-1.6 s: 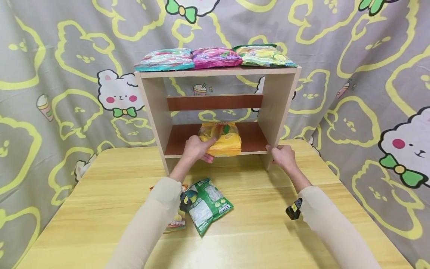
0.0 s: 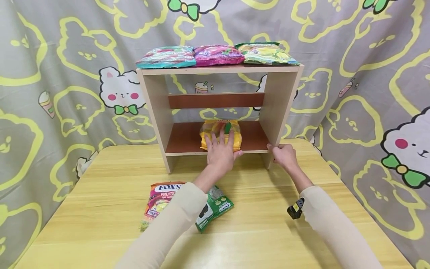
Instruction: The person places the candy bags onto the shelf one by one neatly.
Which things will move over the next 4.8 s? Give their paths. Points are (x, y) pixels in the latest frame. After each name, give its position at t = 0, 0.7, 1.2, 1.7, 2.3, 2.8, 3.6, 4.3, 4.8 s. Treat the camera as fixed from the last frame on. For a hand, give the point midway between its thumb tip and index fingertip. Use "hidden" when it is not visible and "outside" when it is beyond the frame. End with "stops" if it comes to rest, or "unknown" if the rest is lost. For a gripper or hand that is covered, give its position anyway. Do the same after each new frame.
yellow mango candy bag: (221, 134) (221, 134) (227, 132) (233, 131) (244, 130) (249, 129) stops

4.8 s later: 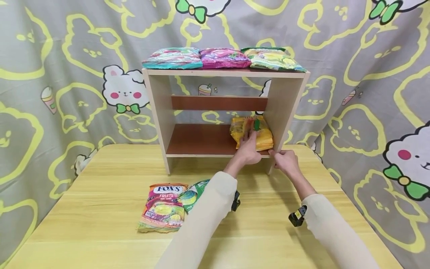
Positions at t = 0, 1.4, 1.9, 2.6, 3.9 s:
green Fox's candy bag: (196, 195) (196, 195) (196, 195) (207, 206) (207, 202)
left hand: (260, 143) (249, 143) (221, 174) (204, 187) (207, 186)

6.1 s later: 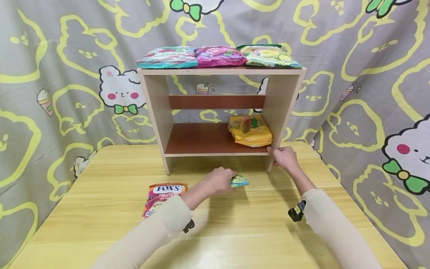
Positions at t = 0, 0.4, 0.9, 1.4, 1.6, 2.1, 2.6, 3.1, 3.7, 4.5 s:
green Fox's candy bag: (235, 181) (228, 187) (227, 190) (226, 190) (225, 190) (225, 189) (225, 189) (226, 188) stops
left hand: (237, 183) (233, 195) (235, 196) (231, 186) (222, 180) (215, 185) (218, 186) (217, 176) (219, 173) (223, 176)

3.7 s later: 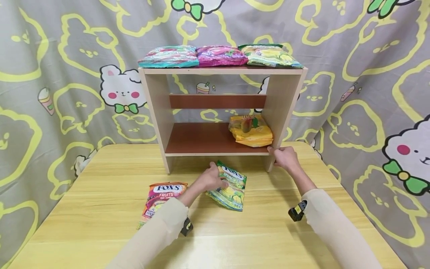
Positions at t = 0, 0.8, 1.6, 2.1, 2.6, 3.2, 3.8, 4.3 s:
green Fox's candy bag: (228, 187) (230, 186) (230, 187) (230, 187) (227, 166) (209, 148) (209, 142) (212, 141)
left hand: (220, 173) (224, 176) (228, 179) (228, 179) (224, 158) (203, 140) (201, 135) (203, 141)

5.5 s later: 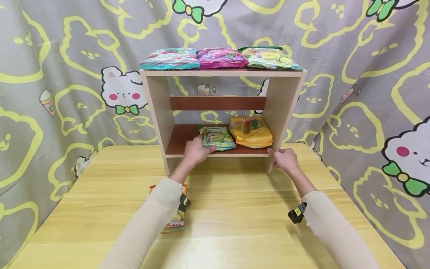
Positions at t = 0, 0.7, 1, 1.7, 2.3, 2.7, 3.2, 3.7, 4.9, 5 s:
pink and orange Fox's Fruits candy bag: (177, 217) (177, 217) (177, 217) (177, 217) (177, 217) (177, 217) (177, 217) (177, 217) (177, 217) (165, 208)
left hand: (209, 141) (229, 144) (233, 149) (234, 147) (232, 146) (233, 149) (232, 148) (215, 141) (167, 181) (165, 184)

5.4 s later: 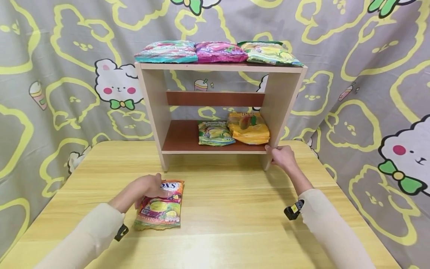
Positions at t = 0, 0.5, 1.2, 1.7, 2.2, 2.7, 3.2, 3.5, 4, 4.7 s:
pink and orange Fox's Fruits candy bag: (161, 205) (169, 201) (199, 195) (202, 195) (202, 193) (201, 193) (202, 193) (203, 192) (205, 190) (206, 189)
left hand: (163, 188) (173, 186) (204, 181) (210, 181) (201, 180) (195, 186) (194, 187) (194, 181) (200, 181) (205, 178)

